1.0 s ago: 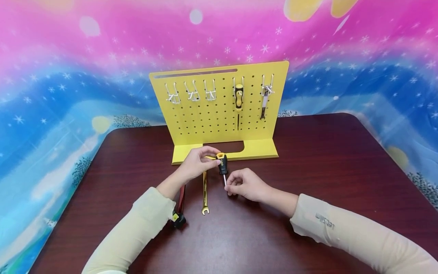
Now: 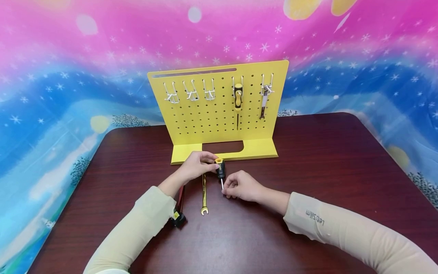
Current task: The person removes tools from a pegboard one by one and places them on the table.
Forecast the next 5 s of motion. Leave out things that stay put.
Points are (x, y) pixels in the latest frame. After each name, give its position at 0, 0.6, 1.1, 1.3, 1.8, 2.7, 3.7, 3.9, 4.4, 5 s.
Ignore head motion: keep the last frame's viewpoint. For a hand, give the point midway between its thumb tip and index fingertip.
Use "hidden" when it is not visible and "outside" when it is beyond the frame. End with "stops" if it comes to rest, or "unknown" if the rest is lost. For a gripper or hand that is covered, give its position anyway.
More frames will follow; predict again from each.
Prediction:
left hand: (221, 163) (221, 165) (222, 166) (221, 166) (217, 161) (225, 119) (234, 102) (236, 102) (240, 101) (241, 99)
right hand: (226, 194) (227, 195) (229, 195) (233, 192) (246, 166) (250, 138) (241, 130) stops

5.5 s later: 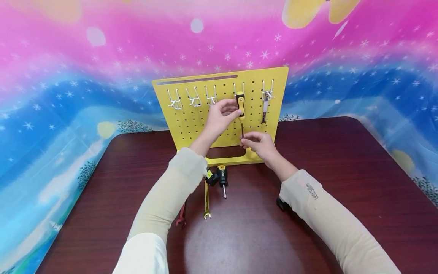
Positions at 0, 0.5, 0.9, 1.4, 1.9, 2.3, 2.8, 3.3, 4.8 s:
long yellow and black screwdriver: (242, 115) (242, 116) (242, 116) (243, 118) (246, 121) (247, 127) (247, 136) (247, 146) (245, 171)
left hand: (243, 106) (243, 106) (243, 107) (244, 108) (247, 112) (248, 118) (247, 127) (247, 137) (245, 154)
right hand: (243, 139) (242, 140) (244, 141) (245, 143) (247, 149) (247, 156) (249, 166) (251, 176) (251, 205)

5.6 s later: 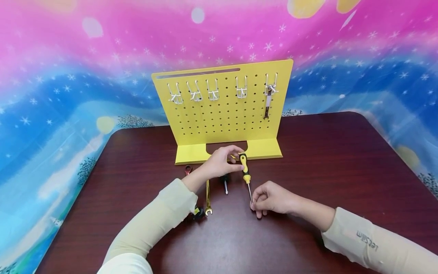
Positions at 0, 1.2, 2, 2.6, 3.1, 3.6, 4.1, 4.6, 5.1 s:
long yellow and black screwdriver: (246, 176) (245, 182) stops
left hand: (247, 160) (245, 167) (245, 166) (247, 143) (254, 117) (260, 104) (264, 99) (267, 98) (269, 99)
right hand: (256, 210) (257, 216) (258, 214) (271, 178) (275, 156) (272, 140) (273, 125) (271, 121) (270, 123)

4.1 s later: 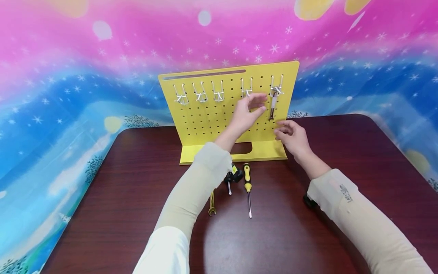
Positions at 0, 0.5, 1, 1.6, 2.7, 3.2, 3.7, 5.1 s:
small silver wrench: (273, 104) (273, 104) (275, 107) (275, 111) (279, 113) (279, 115) (280, 118) (275, 142)
left hand: (270, 101) (273, 100) (274, 100) (279, 102) (283, 102) (283, 104) (284, 107) (278, 131)
right hand: (278, 126) (276, 122) (275, 124) (274, 127) (276, 131) (276, 134) (278, 138) (277, 165)

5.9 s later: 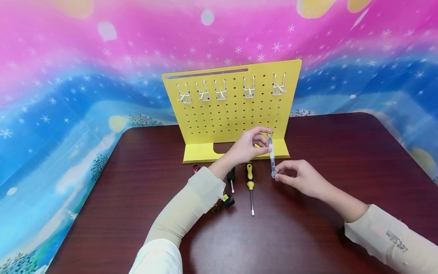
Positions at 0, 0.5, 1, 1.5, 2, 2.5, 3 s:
small silver wrench: (272, 156) (270, 165) (270, 174) (270, 177) (270, 180) stops
left hand: (275, 141) (273, 150) (271, 158) (272, 162) (272, 166) stops
right hand: (277, 178) (277, 189) (277, 195) (278, 199) (279, 202) stops

